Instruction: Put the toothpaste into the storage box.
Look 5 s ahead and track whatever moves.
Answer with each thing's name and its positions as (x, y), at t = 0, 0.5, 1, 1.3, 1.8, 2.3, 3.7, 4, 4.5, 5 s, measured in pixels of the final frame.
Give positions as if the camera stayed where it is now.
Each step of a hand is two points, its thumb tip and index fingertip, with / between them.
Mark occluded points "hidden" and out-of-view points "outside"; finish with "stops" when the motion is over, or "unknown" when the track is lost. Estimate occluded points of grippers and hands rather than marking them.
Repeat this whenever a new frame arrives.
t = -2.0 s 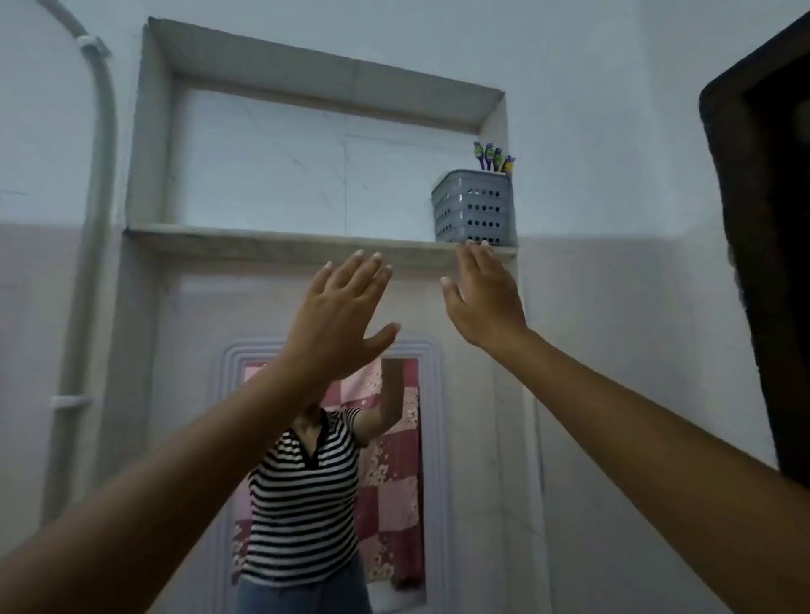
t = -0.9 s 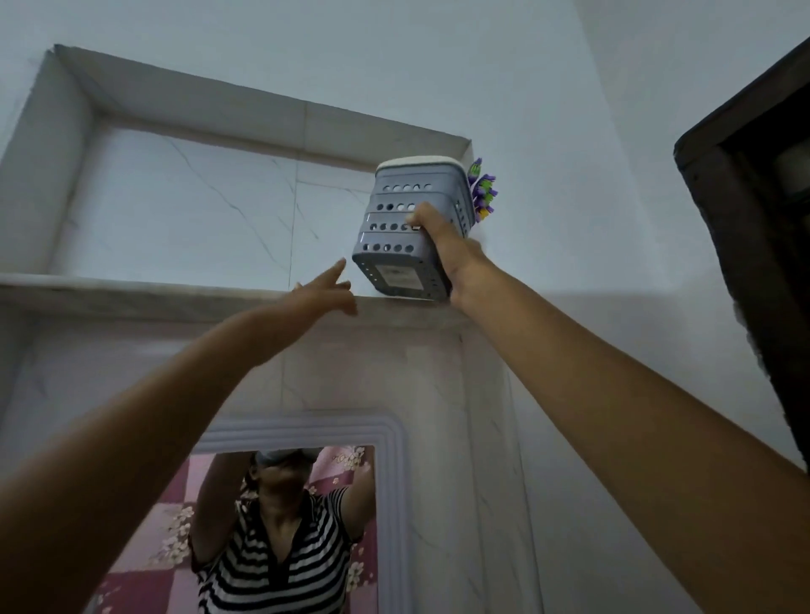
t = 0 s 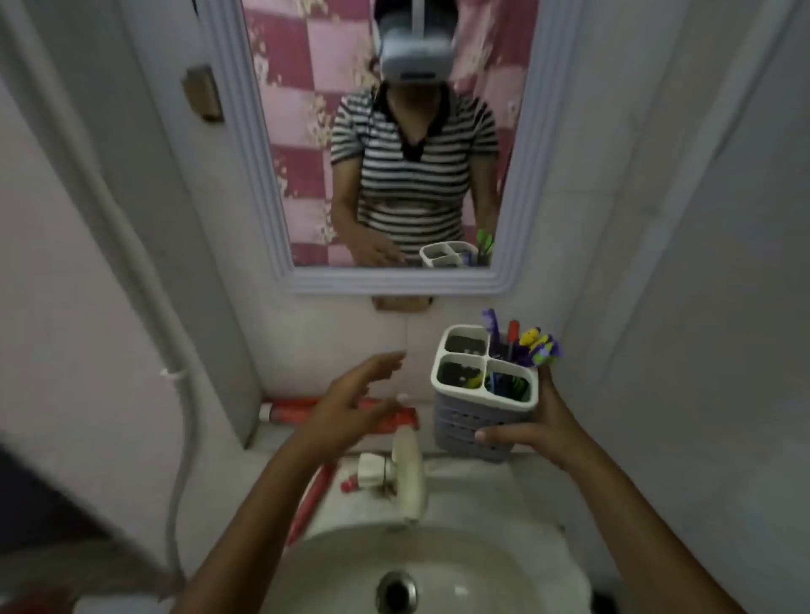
gray perforated storage box with toothbrushes: (485, 392) (472, 469) (475, 476) (475, 473) (475, 474) (474, 472) (473, 473) (474, 475) (478, 473) (473, 467)
large flattened red toothpaste tube: (377, 417) (377, 417) (377, 417) (391, 417) (397, 377) (464, 372) (462, 440) (468, 435) (460, 431) (452, 431)
left hand: (403, 400)/(403, 354) (338, 487)/(341, 469) (363, 437)/(366, 419) (379, 449)/(392, 403) (385, 366)/(399, 366) (447, 362)/(447, 359) (452, 427)/(449, 418) (456, 420)/(459, 419) (450, 427)/(448, 419) (354, 406)/(356, 407)
right hand: (487, 451)/(504, 367) (470, 532)/(476, 487) (487, 541)/(483, 484) (485, 532)/(483, 482) (478, 533)/(480, 471) (476, 530)/(483, 466) (476, 530)/(481, 463) (476, 531)/(478, 469) (476, 525)/(481, 463) (472, 527)/(470, 472)

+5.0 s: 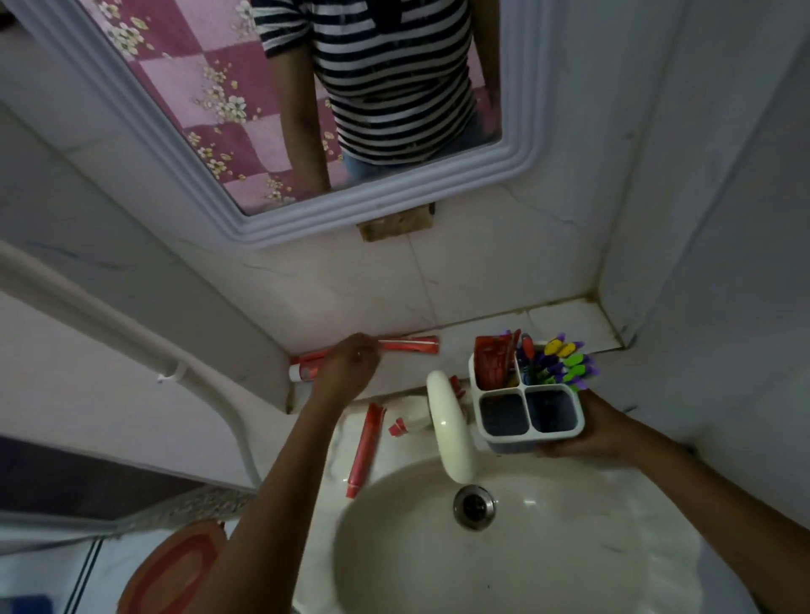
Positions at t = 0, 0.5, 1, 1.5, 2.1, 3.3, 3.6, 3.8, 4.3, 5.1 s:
large flattened red toothpaste tube: (492, 361) (494, 362) (494, 357) (495, 340) (494, 357) (484, 355) (487, 352) (488, 351) (488, 349) (498, 344)
red toothpaste tube with white cap: (310, 371) (343, 369) (385, 317) (511, 419) (502, 417) (505, 419) stops
slim red toothpaste tube: (364, 449) (364, 449) (364, 449) (365, 450) (365, 450) (487, 345) hidden hidden hidden hidden
slim red toothpaste tube: (408, 422) (408, 422) (408, 422) (408, 422) (408, 422) (408, 422) (408, 422) (406, 421) (401, 405) (484, 352)
left hand: (377, 352)/(381, 350) (337, 385)/(348, 348) (406, 327)/(389, 287) (489, 402)/(516, 392) (378, 438)/(365, 433) (469, 342)/(466, 336) (399, 414)/(404, 398) (388, 412)/(410, 388) (401, 414)/(399, 414) (502, 382)/(495, 359)
right hand: (535, 458)/(523, 396) (532, 461)/(530, 399) (538, 457)/(535, 387) (541, 456)/(532, 383) (541, 454)/(534, 384) (538, 453)/(533, 380) stops

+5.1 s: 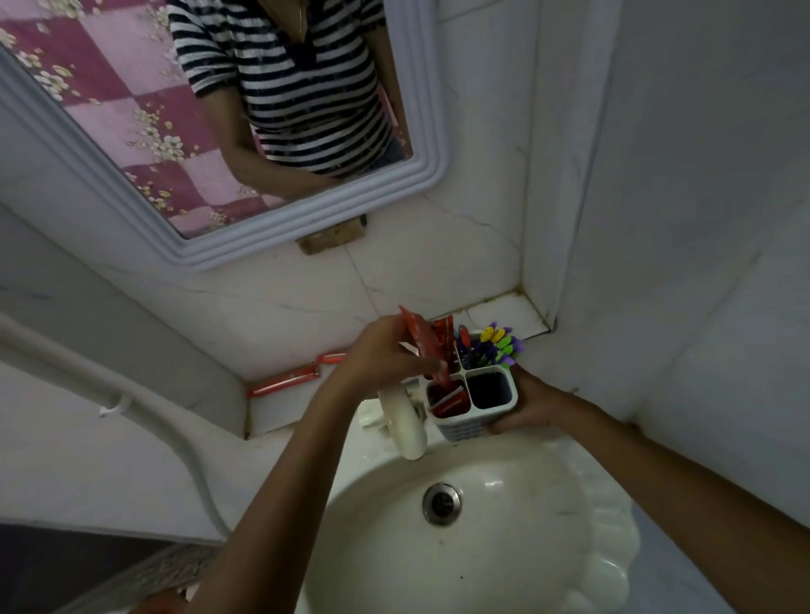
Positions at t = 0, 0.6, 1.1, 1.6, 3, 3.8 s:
slim red toothpaste tube: (334, 358) (334, 358) (358, 357) (350, 304) hidden hidden
slim red toothpaste tube: (283, 381) (283, 381) (283, 381) (283, 381) (281, 381) (410, 332)
left hand: (441, 366)/(434, 347) (327, 363)/(340, 348) (360, 370)/(355, 361) (372, 316)/(360, 306) (302, 395)/(308, 367) (429, 318)/(410, 288)

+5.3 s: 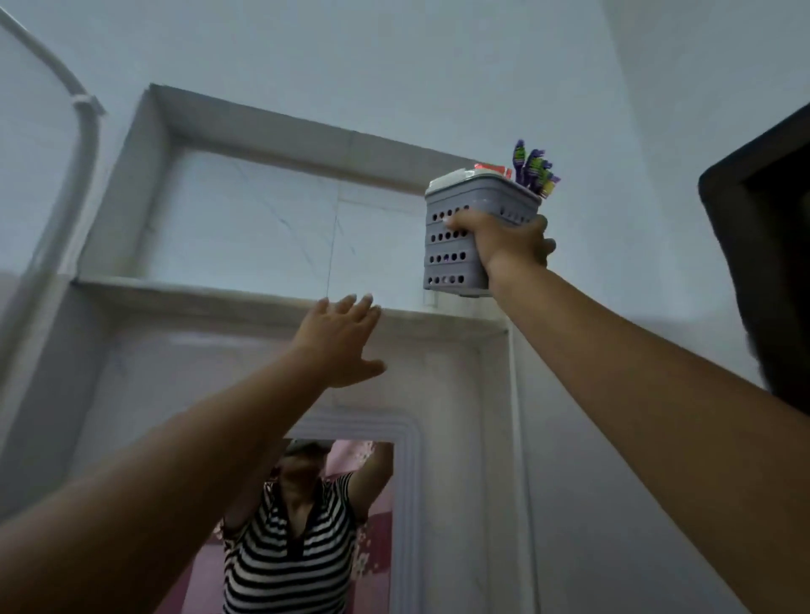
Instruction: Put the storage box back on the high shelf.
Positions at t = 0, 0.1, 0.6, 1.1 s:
gray perforated storage box with toothbrushes: (478, 234) (466, 246) (460, 277) (467, 280)
right hand: (449, 215)/(514, 215) (434, 228)/(501, 226) (423, 285)/(490, 258) (437, 301)/(487, 281)

